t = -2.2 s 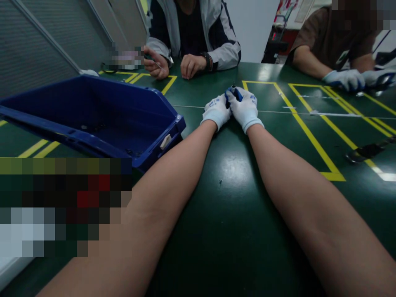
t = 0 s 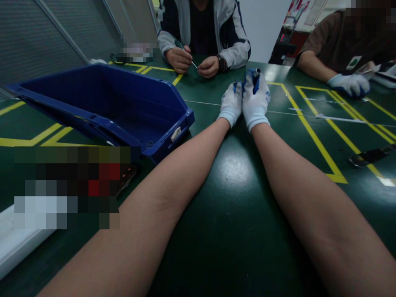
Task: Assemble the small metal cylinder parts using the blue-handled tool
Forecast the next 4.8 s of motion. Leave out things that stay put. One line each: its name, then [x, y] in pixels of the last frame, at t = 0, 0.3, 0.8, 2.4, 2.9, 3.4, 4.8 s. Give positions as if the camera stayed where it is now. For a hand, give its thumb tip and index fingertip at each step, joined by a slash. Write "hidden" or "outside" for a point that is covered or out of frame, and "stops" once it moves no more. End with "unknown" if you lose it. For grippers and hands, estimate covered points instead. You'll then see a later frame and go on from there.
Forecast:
blue-handled tool: [256, 81] [257, 79] [251, 91] [383, 157] [277, 154] [256, 165] [260, 164]
dark part with metal cylinder: [369, 157] [369, 157] [369, 157] hidden hidden [252, 179] [250, 177]
right hand: [253, 75]/[254, 67] [250, 78]/[252, 72] [241, 90]/[243, 92] [367, 152]/[376, 154] [263, 157]/[274, 152] [240, 176]/[252, 156] [247, 173]/[253, 165]

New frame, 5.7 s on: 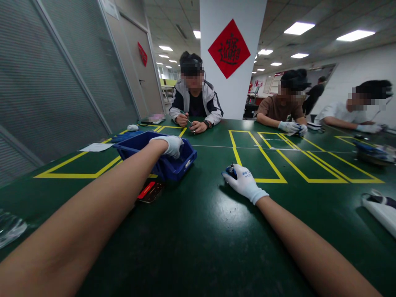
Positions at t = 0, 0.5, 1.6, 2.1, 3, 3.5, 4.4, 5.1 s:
blue-handled tool: [231, 171] [232, 170] [234, 169] [235, 169] [235, 170] [234, 170] [240, 168] [307, 166]
dark part with metal cylinder: [226, 176] [227, 175] [227, 171] [228, 170] [228, 169] [229, 169] [232, 170] [235, 168]
left hand: [177, 160]/[183, 151] [211, 162]/[215, 154] [224, 172]/[226, 165] [227, 177]/[231, 164] [228, 172]/[227, 165] [188, 143]/[171, 141] [234, 181]/[230, 162] [239, 179]/[234, 171]
right hand: [225, 174]/[229, 172] [225, 173]/[231, 172] [228, 172]/[231, 172] [229, 173]/[230, 169] [229, 177]/[229, 171] [228, 177]/[228, 168] [235, 175]/[233, 168] [301, 164]/[308, 159]

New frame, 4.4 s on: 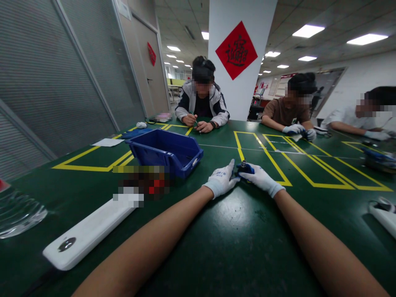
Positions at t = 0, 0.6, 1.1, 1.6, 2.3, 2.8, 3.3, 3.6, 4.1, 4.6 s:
blue-handled tool: [246, 168] [312, 170] [331, 176] [333, 175] [332, 172] [329, 174] [326, 174] [323, 174] stops
left hand: [239, 180]/[236, 162] [244, 179]/[240, 171] stops
right hand: [241, 174]/[238, 168] [306, 167]/[314, 163] [324, 178]/[332, 174] [322, 174]/[335, 175] [321, 174]/[329, 171] [318, 176]/[328, 170] [317, 174]/[327, 171] [314, 175]/[322, 175] [312, 174]/[319, 170] [312, 172]/[319, 168]

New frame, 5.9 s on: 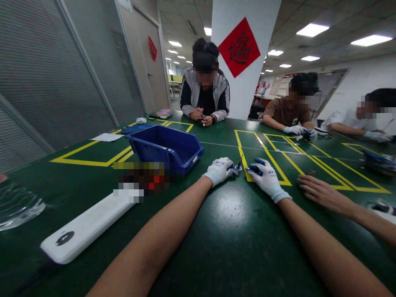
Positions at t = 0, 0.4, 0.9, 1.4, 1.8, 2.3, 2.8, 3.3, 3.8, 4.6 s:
blue-handled tool: [255, 169] [253, 170] [254, 167] [252, 167] [239, 172] [238, 173] [244, 170] [250, 166] [251, 166] [247, 167]
dark part with metal cylinder: [238, 167] [238, 168] [238, 169] [238, 169] [233, 171] [231, 171] [232, 169] [237, 171] [242, 174] [241, 170]
left hand: [235, 171]/[233, 167] [234, 167]/[233, 162] [237, 165]/[233, 160] [232, 156]/[231, 152] [236, 150]/[236, 151] [237, 147]/[239, 150] [234, 164]/[234, 162] [242, 178]/[237, 168] [245, 183]/[240, 176] [244, 179]/[238, 174]
right hand: [250, 172]/[250, 166] [248, 173]/[254, 159] [251, 171]/[253, 162] [250, 171]/[253, 158] [239, 177]/[236, 163] [238, 179]/[234, 166] [241, 175]/[240, 166] [247, 169]/[248, 159] [251, 168]/[251, 155] [245, 174]/[244, 160]

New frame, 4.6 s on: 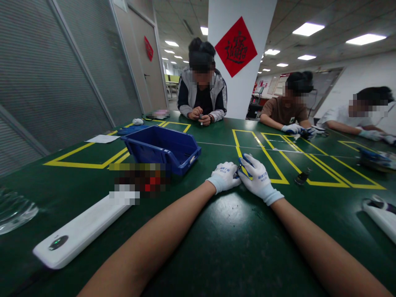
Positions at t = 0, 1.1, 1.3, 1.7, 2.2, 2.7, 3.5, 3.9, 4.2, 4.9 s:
blue-handled tool: [244, 167] [239, 169] hidden hidden hidden hidden [231, 155] [229, 145] [228, 143] [231, 140]
dark part with metal cylinder: [238, 169] [234, 170] [233, 170] [230, 169] [226, 169] [224, 169] [228, 153] [226, 145] [226, 142] [229, 136]
left hand: [242, 179]/[236, 173] [239, 180]/[238, 167] [237, 186]/[236, 175] [231, 186]/[228, 169] [226, 188]/[226, 168] [230, 176]/[224, 162] [230, 162]/[224, 151] [228, 151]/[222, 145] [227, 148]/[221, 142] [227, 144]/[225, 141]
right hand: [242, 174]/[241, 160] [236, 182]/[235, 164] [233, 186]/[230, 169] [228, 192]/[222, 176] [224, 191]/[219, 176] [232, 177]/[232, 169] [228, 155]/[230, 151] [226, 146]/[228, 143] [225, 142]/[228, 140] [225, 139]/[227, 138]

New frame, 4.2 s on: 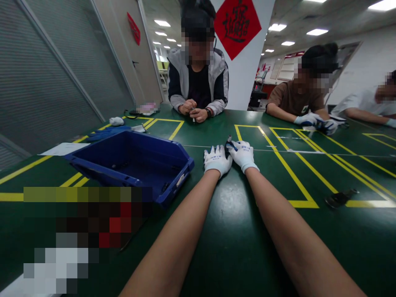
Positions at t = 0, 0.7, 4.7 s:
left hand: [231, 155]/[223, 146] [231, 149]/[227, 145] [224, 135]/[222, 139]

